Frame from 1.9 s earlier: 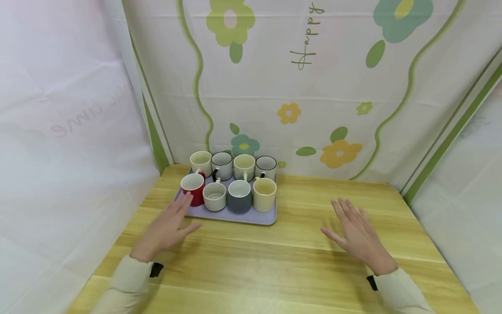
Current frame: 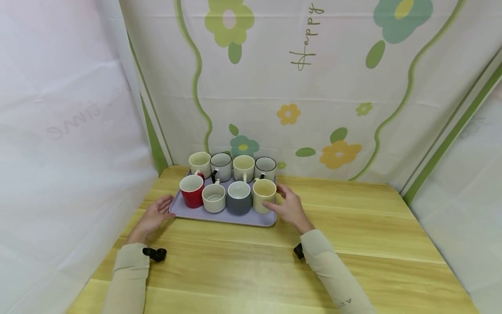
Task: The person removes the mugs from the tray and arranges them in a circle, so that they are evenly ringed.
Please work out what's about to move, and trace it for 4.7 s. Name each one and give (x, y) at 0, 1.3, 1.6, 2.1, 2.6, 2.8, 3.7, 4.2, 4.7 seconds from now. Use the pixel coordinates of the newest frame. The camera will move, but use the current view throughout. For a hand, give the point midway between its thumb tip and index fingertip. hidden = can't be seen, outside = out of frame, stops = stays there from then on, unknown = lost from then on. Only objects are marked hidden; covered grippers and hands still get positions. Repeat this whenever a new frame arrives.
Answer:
pale yellow mug: (264, 195) (264, 196) (270, 193) (291, 191) (297, 188) stops
right hand: (267, 194) (265, 192) (271, 189) (294, 187) (301, 184) (302, 185) (306, 185) (297, 176) (263, 180)

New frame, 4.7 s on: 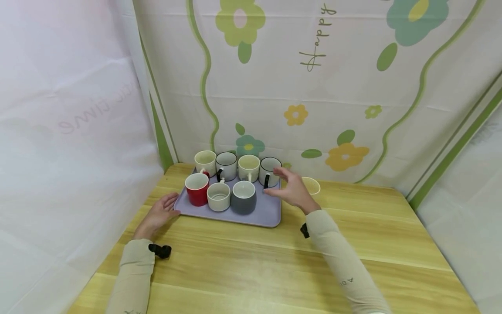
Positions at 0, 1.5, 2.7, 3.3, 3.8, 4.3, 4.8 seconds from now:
dark gray mug: (244, 197) (244, 198) (288, 218) (338, 217) (336, 192) (328, 189) (327, 189)
right hand: (269, 180) (242, 195) (288, 217) (341, 214) (340, 189) (329, 185) (329, 186)

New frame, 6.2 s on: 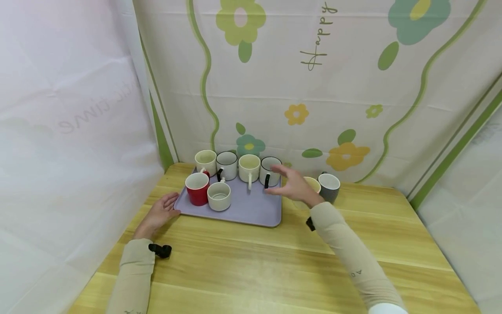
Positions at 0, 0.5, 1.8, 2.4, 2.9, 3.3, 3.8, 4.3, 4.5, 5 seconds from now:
short off-white mug: (219, 196) (219, 196) (225, 199) (273, 208) (329, 224) (358, 216) (358, 206) (353, 201) (351, 200) (349, 200)
right hand: (268, 180) (232, 190) (222, 197) (272, 208) (330, 222) (360, 213) (361, 204) (356, 199) (355, 198) (358, 194)

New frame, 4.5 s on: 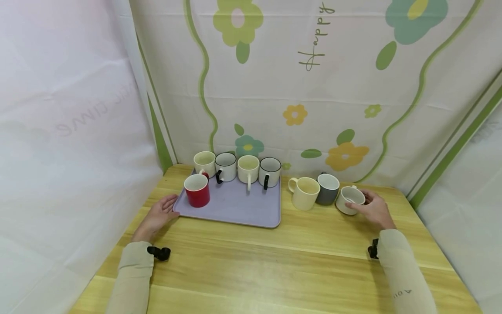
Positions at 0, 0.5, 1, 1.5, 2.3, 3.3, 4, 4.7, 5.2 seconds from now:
red mug: (197, 190) (197, 190) (197, 190) (197, 190) (197, 190) (201, 199) (258, 212) (359, 224) (377, 218)
right hand: (354, 198) (357, 194) (328, 183) (243, 182) (196, 186) (198, 192) (256, 205) (363, 219) (383, 215)

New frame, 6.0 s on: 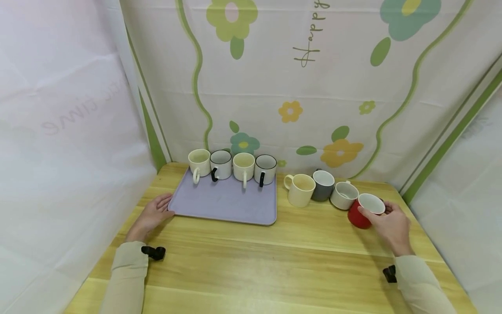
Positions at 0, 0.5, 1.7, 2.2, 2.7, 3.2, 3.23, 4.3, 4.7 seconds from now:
white mug with black rim and handle: (265, 169) (265, 169) (265, 169) (265, 169) (265, 175) (276, 186) (278, 187) (363, 231) (365, 234)
right hand: (375, 207) (341, 193) (260, 177) (258, 177) (264, 183) (286, 197) (288, 198) (390, 248) (389, 250)

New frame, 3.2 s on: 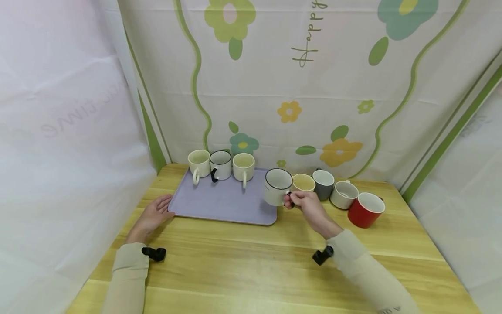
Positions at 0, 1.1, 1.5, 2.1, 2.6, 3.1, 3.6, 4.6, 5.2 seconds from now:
white mug with black rim and handle: (278, 187) (363, 230) stops
cream mug with large handle: (243, 167) (243, 167) (243, 167) (243, 167) (243, 167) (243, 167) (243, 167) (244, 166) (244, 180)
right hand: (288, 198) (390, 247) (389, 249) (389, 246) (394, 234) (333, 207) (263, 186) (240, 181) (242, 191)

